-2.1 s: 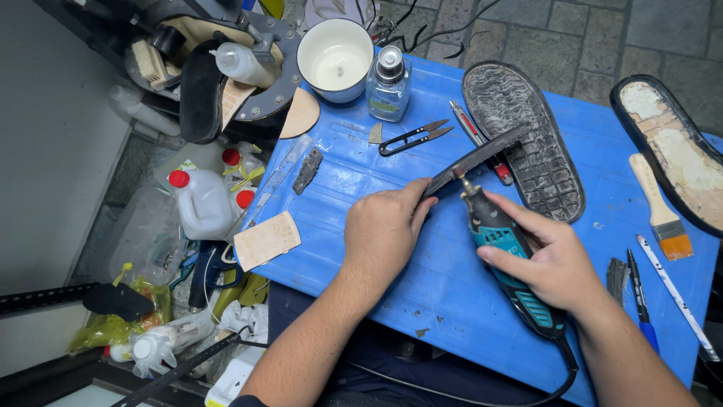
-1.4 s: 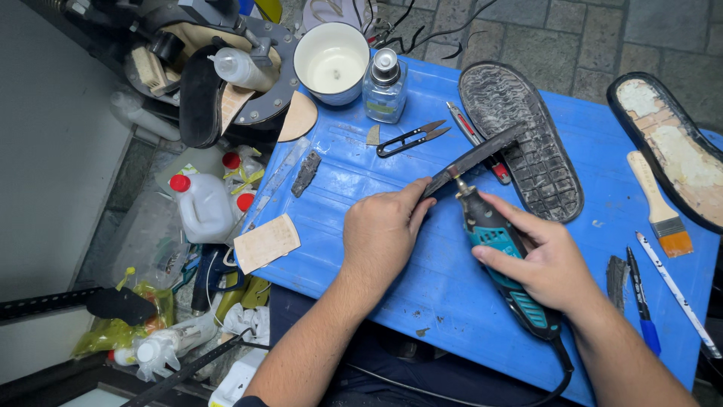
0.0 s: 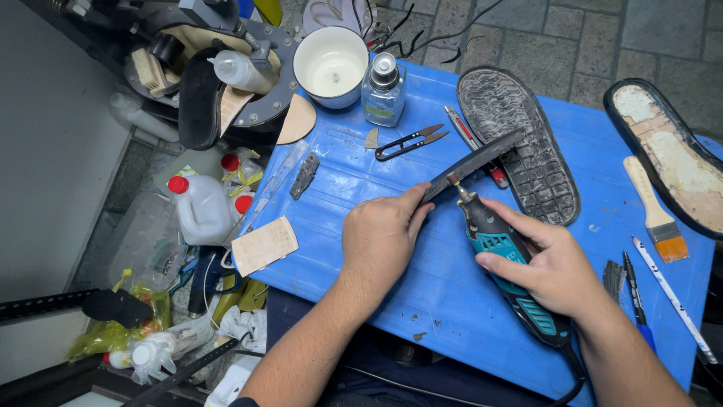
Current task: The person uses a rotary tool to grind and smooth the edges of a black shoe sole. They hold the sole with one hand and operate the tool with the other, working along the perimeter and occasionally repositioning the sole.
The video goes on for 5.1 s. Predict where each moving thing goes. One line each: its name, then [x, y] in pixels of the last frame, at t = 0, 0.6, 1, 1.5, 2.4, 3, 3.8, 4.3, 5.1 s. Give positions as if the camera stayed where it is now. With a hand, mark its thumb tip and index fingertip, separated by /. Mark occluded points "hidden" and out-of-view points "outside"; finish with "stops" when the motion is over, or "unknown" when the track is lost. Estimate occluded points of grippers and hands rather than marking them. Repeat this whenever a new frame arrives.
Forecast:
black shoe sole: [448, 177] [444, 177] [444, 178] [436, 187] [426, 191] stops
teal and black rotary tool: [507, 266] [509, 262] [507, 267] [516, 260] [531, 250] [525, 249] stops
left hand: [432, 208]/[427, 185] [432, 206]/[425, 185] [432, 207]/[425, 186] [425, 212]/[419, 194] [427, 201]/[415, 197] stops
right hand: [483, 262]/[482, 202] [480, 263]/[481, 202] [483, 262]/[483, 201] [494, 254]/[497, 193] [504, 244]/[513, 187] [495, 246]/[503, 189] [494, 247]/[502, 190] [496, 244]/[505, 188] [503, 239]/[510, 184]

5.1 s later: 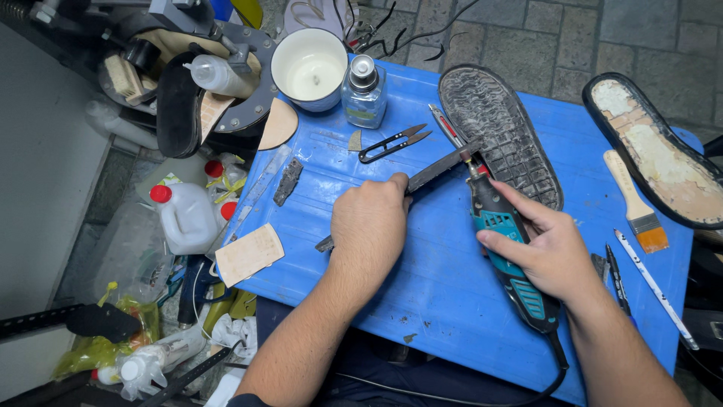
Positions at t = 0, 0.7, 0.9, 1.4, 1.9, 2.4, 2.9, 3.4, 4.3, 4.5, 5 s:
black shoe sole: [409, 185] [409, 186] [408, 183] [406, 183] [407, 184] [410, 184] [412, 185] [412, 187] [403, 198] [401, 221] [402, 253]
teal and black rotary tool: [507, 246] [517, 241] [515, 239] [511, 239] [513, 240] [521, 233] [523, 231] [521, 234] [535, 230] stops
left hand: [411, 201]/[397, 197] [410, 202]/[396, 197] [410, 202]/[396, 196] [409, 202]/[394, 196] [409, 201]/[394, 196] [410, 201]/[397, 197] [407, 199]/[398, 196] [406, 200]/[398, 196] [390, 212]/[385, 204] [378, 248]/[377, 201] [457, 235]/[466, 185]
right hand: [487, 236]/[494, 181] [490, 234]/[498, 179] [488, 235]/[496, 180] [486, 235]/[495, 181] [489, 234]/[496, 178] [496, 229]/[502, 176] [497, 227]/[503, 174] [497, 229]/[504, 175] [521, 215]/[516, 178] stops

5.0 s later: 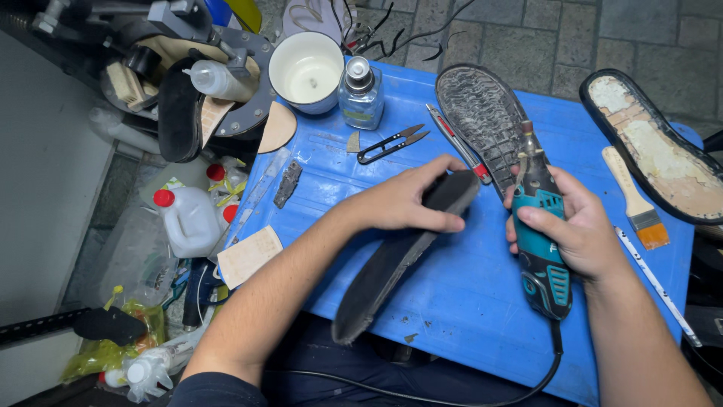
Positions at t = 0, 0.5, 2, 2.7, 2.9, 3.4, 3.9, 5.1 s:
black shoe sole: [401, 251] [374, 255] [372, 264] [372, 264] [372, 264] [371, 265] [370, 265] [377, 266]
teal and black rotary tool: [540, 228] [520, 267] [507, 273] [509, 274] [509, 274] [511, 275] [509, 275] [527, 260]
left hand: [456, 232]/[465, 181] [436, 162]/[439, 203] [441, 174]/[450, 202] [443, 176]/[453, 201] [444, 175]/[452, 203] [445, 179]/[450, 208] [440, 175]/[450, 204] [442, 225]/[441, 208]
right hand: [520, 213]/[515, 174] [496, 269]/[481, 217] [481, 278]/[470, 226] [483, 276]/[472, 224] [483, 278]/[469, 226] [484, 281]/[471, 228] [484, 282]/[471, 229] [504, 259]/[487, 214]

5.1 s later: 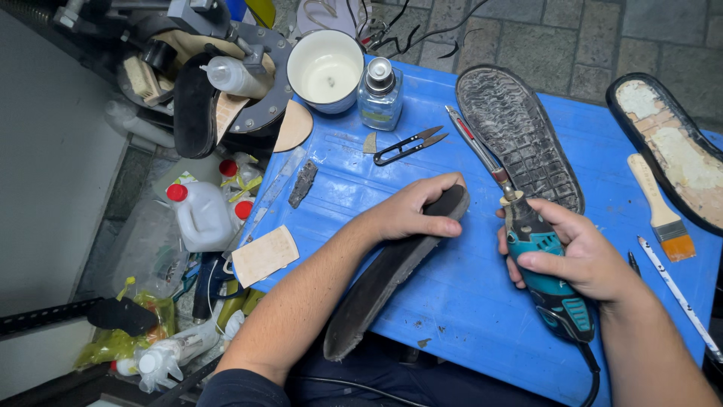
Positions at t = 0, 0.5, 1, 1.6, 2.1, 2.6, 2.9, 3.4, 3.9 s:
black shoe sole: [390, 268] [379, 344] [367, 348] [360, 345] stops
teal and black rotary tool: [542, 263] [526, 304] [478, 339] [463, 336] [465, 344] [465, 343] [464, 341] [460, 338] [457, 328]
left hand: [456, 228]/[454, 209] [406, 357]/[418, 295] [388, 367]/[403, 311] [381, 361]/[404, 308] stops
right hand: [519, 262]/[501, 216] [497, 315]/[494, 260] [458, 365]/[441, 310] [446, 363]/[425, 310] [447, 369]/[424, 318] [448, 369]/[426, 316] [448, 368]/[424, 317] [445, 366]/[425, 314] [440, 360]/[425, 309]

